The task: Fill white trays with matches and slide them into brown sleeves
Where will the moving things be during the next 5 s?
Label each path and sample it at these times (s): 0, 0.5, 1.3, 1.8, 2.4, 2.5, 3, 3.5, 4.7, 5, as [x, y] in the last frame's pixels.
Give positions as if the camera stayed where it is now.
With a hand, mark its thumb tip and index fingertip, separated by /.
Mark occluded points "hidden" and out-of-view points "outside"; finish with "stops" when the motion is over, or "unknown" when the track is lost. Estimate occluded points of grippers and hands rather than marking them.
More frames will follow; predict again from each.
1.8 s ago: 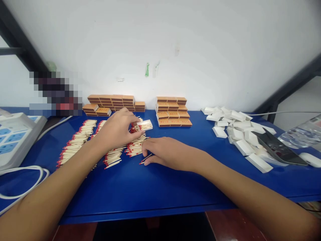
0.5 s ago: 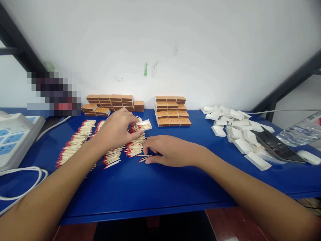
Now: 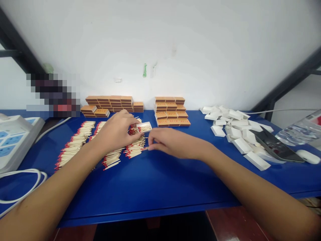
white tray with matches: [144, 127] [150, 135] [150, 132] [144, 122] [145, 124] stops
small bunch of red-tipped matches: [147, 149] [151, 131] [150, 129] hidden hidden hidden hidden hidden hidden hidden
small bunch of red-tipped matches: hidden hidden hidden hidden hidden hidden hidden hidden [138, 159] [142, 148]
left hand: [143, 133]/[140, 127] [149, 140]/[145, 136] [149, 137]/[146, 132] [142, 127]/[139, 122] [143, 129]/[139, 124] [143, 129]/[139, 124] [143, 129]/[139, 125] [144, 129]/[140, 126] stops
right hand: [150, 146]/[153, 148] [152, 132]/[154, 132] [151, 129]/[155, 130] [137, 158]/[137, 159] [138, 156]/[139, 158] [138, 156]/[138, 157] [139, 155]/[140, 158] [142, 157]/[144, 158] [140, 157]/[144, 157] [144, 148]/[147, 150]

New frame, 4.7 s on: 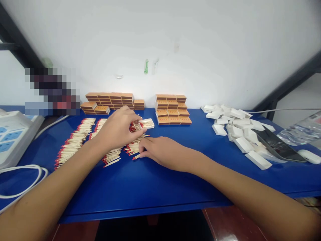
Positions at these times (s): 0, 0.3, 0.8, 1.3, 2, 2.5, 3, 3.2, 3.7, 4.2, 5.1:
white tray with matches: [146, 125] [147, 124] [146, 125] [146, 125] [152, 131] [153, 132] [143, 120] stops
small bunch of red-tipped matches: [138, 157] [143, 146] [138, 158] [144, 146] [151, 128] [152, 128] hidden hidden hidden hidden hidden
left hand: [145, 128]/[142, 124] [144, 128]/[142, 124] [145, 129]/[141, 125] [144, 128]/[140, 126] [151, 137]/[147, 130] [151, 137]/[148, 131] [143, 125]/[139, 120] stops
right hand: [141, 155]/[144, 155] [145, 146]/[148, 148] [140, 157]/[145, 157] [145, 147]/[149, 146] [156, 128]/[156, 129] [155, 127]/[157, 130] [151, 127]/[154, 129] [137, 151]/[140, 152] [137, 155]/[141, 156] stops

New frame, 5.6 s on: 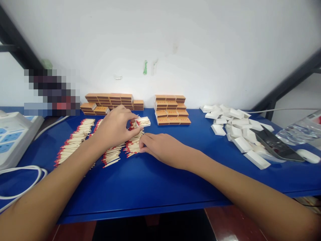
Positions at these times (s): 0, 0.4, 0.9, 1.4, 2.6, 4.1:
white tray with matches: [143, 122] [143, 122] [149, 128] [150, 131] [150, 129] [145, 122]
small bunch of red-tipped matches: [139, 151] [144, 139] [154, 125] [152, 126] [152, 125] hidden
left hand: [141, 127]/[137, 122] [142, 127]/[137, 123] [147, 132]/[144, 128] [149, 136]/[146, 131] [149, 134]/[146, 129] [145, 127]/[141, 122]
right hand: [141, 149]/[143, 149] [146, 140]/[149, 139] [158, 124]/[158, 125] [158, 125]/[159, 126] [159, 122]/[164, 124] [147, 132]/[149, 130]

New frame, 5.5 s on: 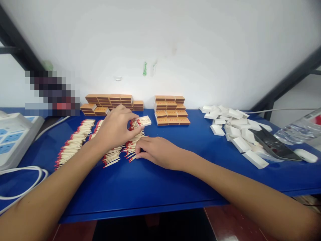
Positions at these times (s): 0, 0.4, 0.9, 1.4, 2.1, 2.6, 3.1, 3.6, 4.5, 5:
white tray with matches: [144, 121] [144, 121] [144, 122] [146, 125] [150, 130] [144, 123] stops
small bunch of red-tipped matches: [134, 158] [135, 161] [136, 161] [149, 129] [150, 126] hidden hidden hidden hidden hidden
small bunch of red-tipped matches: hidden hidden hidden hidden hidden [133, 156] [133, 156] [132, 158] [134, 158] [142, 139]
left hand: [142, 126]/[139, 121] [142, 126]/[139, 121] [142, 127]/[139, 122] [145, 130]/[142, 124] [148, 134]/[145, 129] [143, 128]/[139, 124] [143, 127]/[139, 123] [143, 128]/[139, 125] stops
right hand: [136, 156]/[139, 157] [136, 160]/[139, 161] [136, 160]/[141, 161] [152, 128]/[153, 130] [151, 126]/[153, 128] [135, 158]/[133, 160] [134, 157]/[131, 156] [135, 157]/[137, 160] [134, 157]/[138, 157] [144, 138]/[146, 139]

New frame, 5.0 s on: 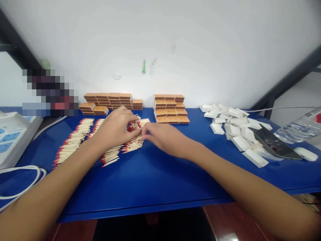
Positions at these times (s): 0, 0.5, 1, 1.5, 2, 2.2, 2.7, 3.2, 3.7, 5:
white tray with matches: [143, 123] [151, 131] [143, 121] stops
small bunch of red-tipped matches: [141, 138] [150, 127] hidden hidden hidden hidden hidden hidden hidden hidden
small bunch of red-tipped matches: hidden hidden hidden hidden hidden hidden hidden [129, 156] [129, 156] [133, 163]
left hand: [142, 129]/[139, 126] [149, 136]/[146, 131] [142, 127]/[138, 121] [139, 125]/[136, 120] [140, 125]/[136, 121] [140, 125]/[137, 119] [140, 125]/[138, 121] [140, 125]/[137, 122] stops
right hand: [143, 137]/[145, 138] [152, 126]/[153, 127] [152, 125]/[153, 127] [141, 142]/[141, 143] [135, 151]/[137, 153] [135, 152]/[138, 153] [134, 156]/[136, 156] [133, 155]/[136, 154] [134, 155]/[137, 154] [138, 161]/[140, 160]

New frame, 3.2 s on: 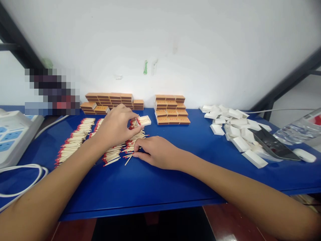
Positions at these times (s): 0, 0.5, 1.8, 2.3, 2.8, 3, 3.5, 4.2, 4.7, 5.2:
white tray with matches: [143, 121] [144, 121] [144, 123] [144, 123] [144, 123] [145, 124] [151, 131] [153, 134] [154, 135] [153, 132]
brown matchbox sleeve: [138, 101] [138, 101] [138, 101] [138, 101] [138, 101] [138, 101] [138, 101] [138, 101] [138, 100] [181, 138]
small bunch of red-tipped matches: [130, 155] [130, 155] [134, 162] [134, 161] [139, 152] [152, 127] [151, 127] hidden hidden hidden
left hand: [142, 125]/[138, 121] [142, 126]/[138, 122] [143, 127]/[139, 122] [143, 127]/[138, 123] [143, 128]/[138, 125] [145, 129]/[140, 125] [150, 136]/[148, 130] [151, 139]/[150, 133] stops
right hand: [135, 155]/[138, 154] [135, 155]/[138, 153] [139, 161]/[141, 160] [136, 162]/[139, 159] [143, 149]/[146, 149] [155, 127]/[156, 128] [154, 126]/[154, 128] [149, 107]/[151, 109] [142, 99]/[141, 100] [186, 141]/[184, 138]

